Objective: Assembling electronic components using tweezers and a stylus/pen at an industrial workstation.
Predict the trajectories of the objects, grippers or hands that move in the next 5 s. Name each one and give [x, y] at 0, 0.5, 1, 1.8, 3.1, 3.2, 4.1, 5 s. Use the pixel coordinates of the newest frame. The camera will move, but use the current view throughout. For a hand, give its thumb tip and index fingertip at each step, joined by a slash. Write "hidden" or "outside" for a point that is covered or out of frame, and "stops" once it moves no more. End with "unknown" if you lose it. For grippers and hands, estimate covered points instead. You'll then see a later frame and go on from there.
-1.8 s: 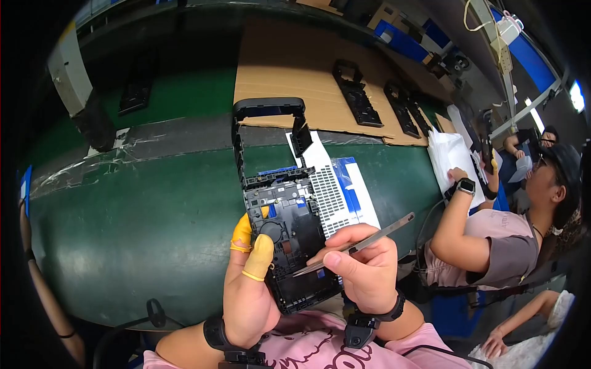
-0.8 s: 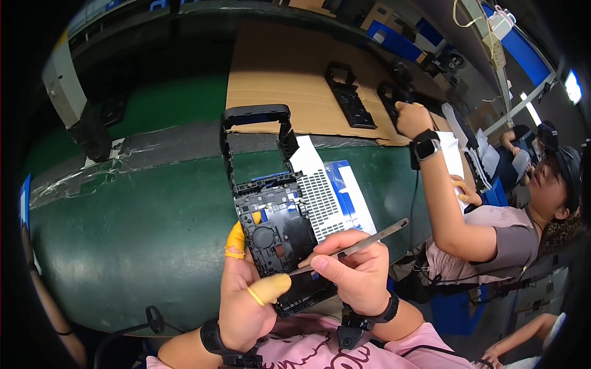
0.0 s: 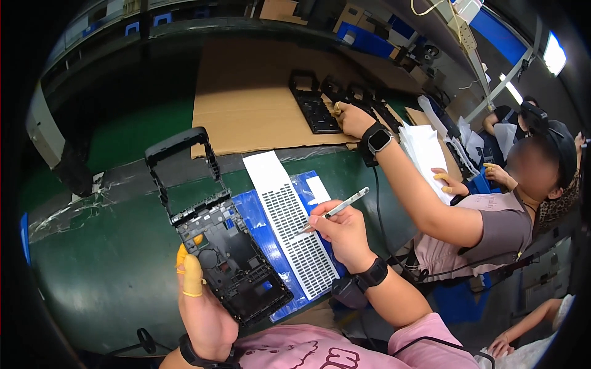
metal tweezers: [334, 210] [334, 211] [302, 248] hidden [399, 236] [400, 233] [361, 212] [337, 207]
black plastic housing: [220, 242] [225, 241] [239, 254] [233, 253] hidden hidden hidden [133, 143]
black plastic housing: [313, 106] [313, 106] [313, 106] [313, 106] [313, 106] [313, 106] [228, 155] [232, 240]
left hand: [188, 256]/[204, 233] [198, 260]/[206, 236] [219, 262]/[224, 239] [215, 262]/[223, 237] [186, 258]/[184, 222] [196, 242]/[195, 210] [204, 140]/[210, 126] [209, 266]/[201, 238]
right hand: [314, 219]/[314, 214] [312, 221]/[311, 216] [275, 264]/[274, 247] unknown

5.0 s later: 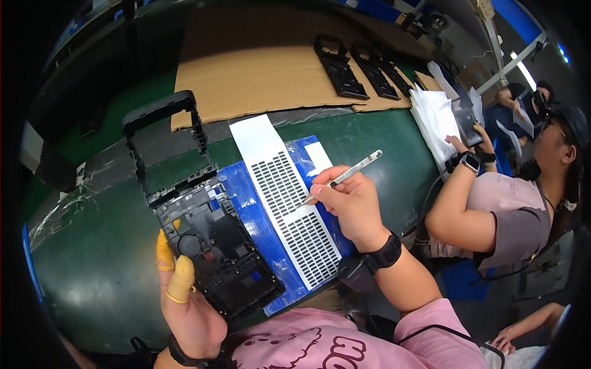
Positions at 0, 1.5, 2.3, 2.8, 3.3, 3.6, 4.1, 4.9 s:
metal tweezers: [343, 177] [290, 243] [313, 216] [337, 180] [335, 181] [305, 241] [278, 236] [282, 235]
black plastic housing: [208, 226] [194, 238] [189, 233] [176, 239] [185, 250] [193, 259] [196, 257] [200, 254]
left hand: [182, 260]/[177, 223] [200, 265]/[193, 221] [226, 290]/[178, 219] [155, 254]/[167, 221] [171, 252]/[182, 223] [182, 253]/[193, 224] unknown
right hand: [316, 189]/[316, 183] [264, 263]/[259, 244] [294, 225]/[294, 205] [314, 190]/[314, 182] [314, 190]/[313, 181] [276, 258]/[272, 235] [252, 254]/[248, 235] [251, 255]/[247, 236]

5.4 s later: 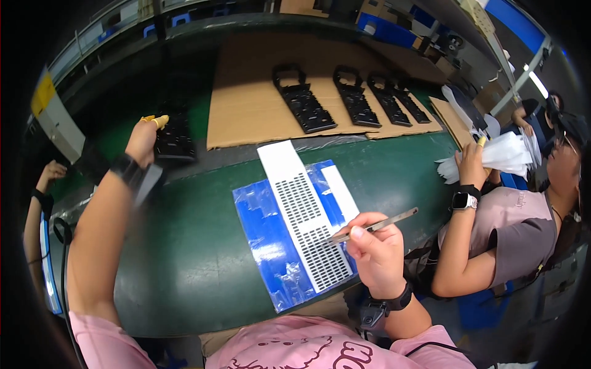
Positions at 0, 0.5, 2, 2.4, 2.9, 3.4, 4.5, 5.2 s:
metal tweezers: [373, 227] [365, 203] [294, 251] [295, 250] [305, 246] [343, 198] [288, 236] [289, 234]
black plastic housing: [174, 134] [124, 143] [124, 143] [124, 143] [124, 143] [124, 143] hidden hidden
black plastic housing: [304, 102] [309, 104] [212, 234] [210, 233] [221, 224] [221, 223] [210, 238] [215, 239]
left hand: [165, 120]/[167, 118] [293, 97]/[283, 95] [213, 240]/[220, 218] [213, 240]/[220, 217] [249, 278]/[220, 214] [199, 241]/[205, 213] [214, 244]/[224, 220] [209, 246]/[218, 219]
right hand: [359, 230]/[357, 221] [348, 209]/[344, 206] [272, 265]/[270, 249] [271, 264]/[270, 252] [280, 256]/[279, 243] [326, 205]/[325, 200] [269, 248]/[269, 235] [268, 245]/[267, 233]

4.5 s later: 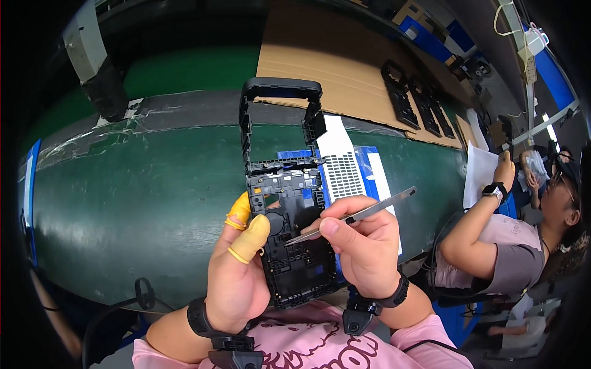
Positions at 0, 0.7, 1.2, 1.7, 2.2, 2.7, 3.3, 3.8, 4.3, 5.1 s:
metal tweezers: [352, 218] [351, 215] [415, 219] [446, 243] [439, 239] [403, 187] [395, 181] [379, 222] [374, 222] [387, 180]
black plastic housing: [291, 210] [285, 212] [205, 100] hidden hidden hidden [213, 36] stops
black plastic housing: [400, 97] [400, 97] [400, 97] [400, 97] [394, 89] [323, 183] [324, 194] [317, 189] [314, 190] [308, 180]
left hand: [264, 216]/[271, 187] [256, 218]/[262, 185] [208, 81]/[219, 72] [350, 60]/[337, 57] [380, 80]/[377, 72] [251, 195]/[256, 171] [278, 196]/[286, 180] [284, 194]/[293, 176] [282, 195]/[295, 175] [272, 199]/[265, 167]
right hand: [327, 228]/[327, 213] [325, 225]/[324, 210] [398, 218]/[395, 214] [437, 241]/[433, 236] [428, 238]/[424, 234] [384, 189]/[382, 185] [371, 186]/[372, 181] [354, 232]/[353, 222] [347, 233]/[346, 219] [370, 181]/[369, 177]

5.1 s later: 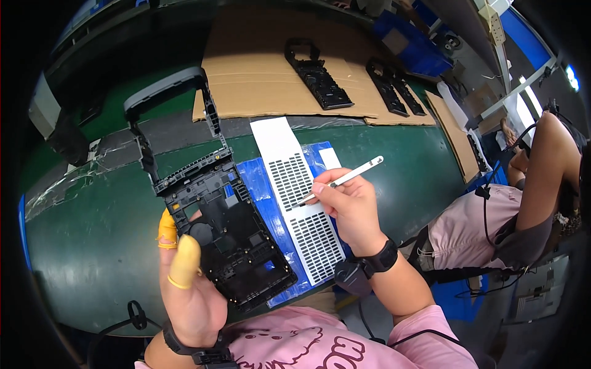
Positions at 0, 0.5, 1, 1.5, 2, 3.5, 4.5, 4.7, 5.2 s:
metal tweezers: [338, 182] [338, 183] [309, 229] [302, 227] [308, 228] [302, 228] hidden hidden hidden
black plastic housing: [215, 212] [223, 217] [232, 229] [231, 227] [234, 229] [241, 227] [133, 32] outside outside
left hand: [186, 238]/[188, 200] [195, 224]/[206, 199] [205, 228]/[221, 202] [204, 230]/[220, 203] [204, 231]/[222, 205] [204, 232]/[218, 205] [165, 83]/[164, 73] [167, 60]/[154, 57] [302, 73]/[287, 72]
right hand: [318, 187]/[318, 182] [318, 190]/[318, 183] [281, 243]/[278, 223] [274, 240]/[272, 222] [280, 240]/[280, 224] [277, 239]/[277, 224] unknown

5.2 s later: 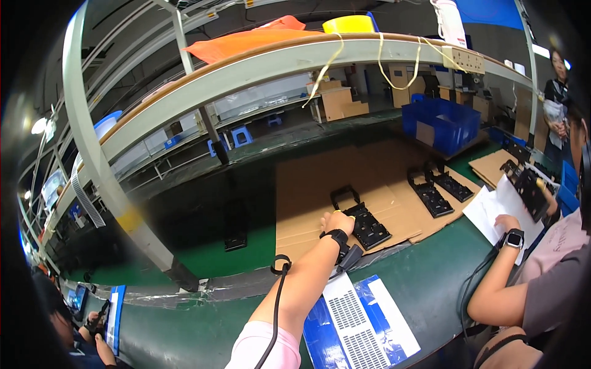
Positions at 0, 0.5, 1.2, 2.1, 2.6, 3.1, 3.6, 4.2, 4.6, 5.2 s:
metal tweezers: hidden hidden [378, 318] [379, 314] [333, 354] [332, 354] [336, 353] [375, 306] [374, 307] [330, 349]
black plastic housing: [362, 221] [301, 236] [288, 341] [284, 335] [282, 335] [278, 336] [283, 335] [276, 335] [280, 336] [283, 342]
left hand: [352, 216]/[342, 216] [282, 216]/[286, 222] [279, 343]/[280, 326] [278, 344]/[279, 326] [274, 340]/[283, 325] [274, 342]/[281, 326] [294, 361]/[282, 327] [273, 350]/[275, 328] [263, 340]/[279, 328] [275, 343]/[287, 331]

